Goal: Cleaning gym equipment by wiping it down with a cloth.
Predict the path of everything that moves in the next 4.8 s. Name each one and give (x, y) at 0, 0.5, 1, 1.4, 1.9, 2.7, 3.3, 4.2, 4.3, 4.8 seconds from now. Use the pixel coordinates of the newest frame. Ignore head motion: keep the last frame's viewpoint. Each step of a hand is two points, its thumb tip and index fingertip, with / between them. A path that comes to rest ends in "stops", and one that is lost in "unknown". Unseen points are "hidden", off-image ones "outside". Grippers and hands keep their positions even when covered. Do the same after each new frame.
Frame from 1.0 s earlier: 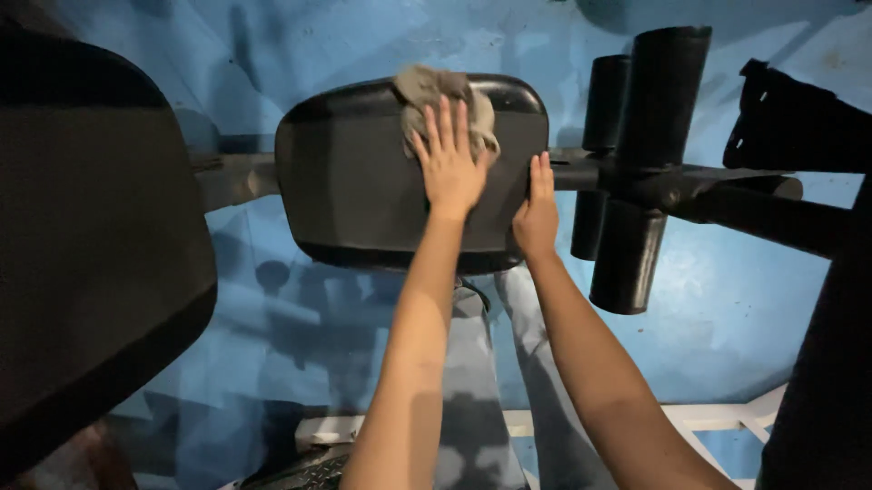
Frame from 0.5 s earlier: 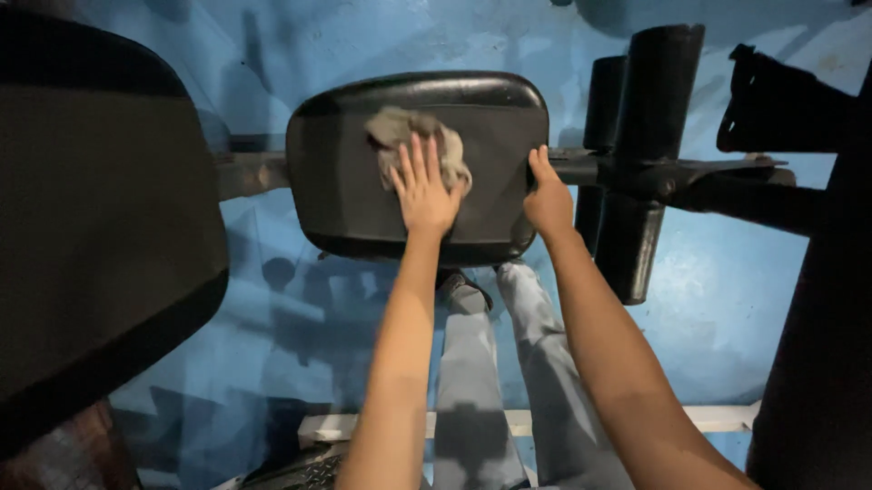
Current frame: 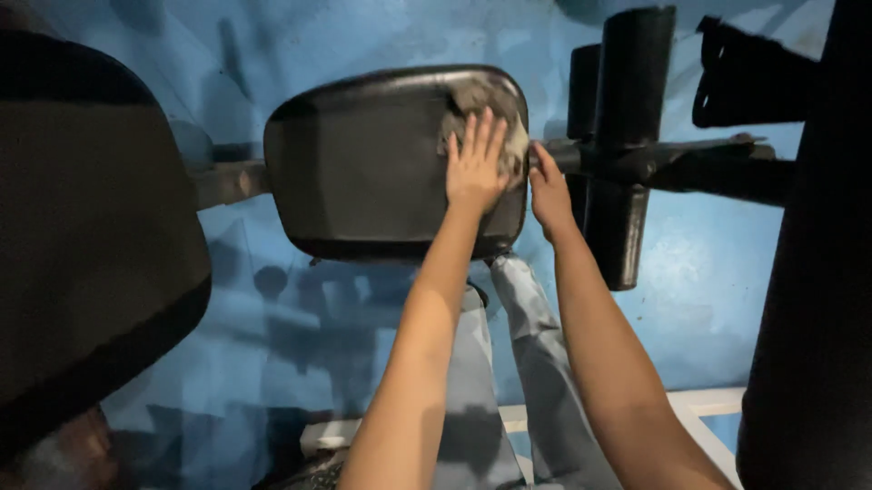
crumpled grey-beige cloth: (486, 125) (474, 155) (434, 205) (422, 221) (406, 243) (376, 248) (417, 234) (494, 191) (487, 201) (500, 165)
left hand: (510, 180)/(502, 123) (493, 204)/(489, 153) (468, 227)/(443, 194) (468, 249)/(433, 215) (449, 249)/(406, 235) (420, 243)/(370, 239) (446, 257)/(428, 229) (520, 227)/(527, 201) (514, 233)/(519, 207) (523, 195)/(528, 169)
right hand: (531, 174)/(531, 147) (519, 184)/(524, 164) (490, 218)/(489, 179) (467, 217)/(480, 182) (450, 224)/(438, 182) (447, 227)/(433, 185) (467, 246)/(452, 211) (520, 238)/(524, 211) (518, 239)/(520, 213) (516, 233)/(524, 207)

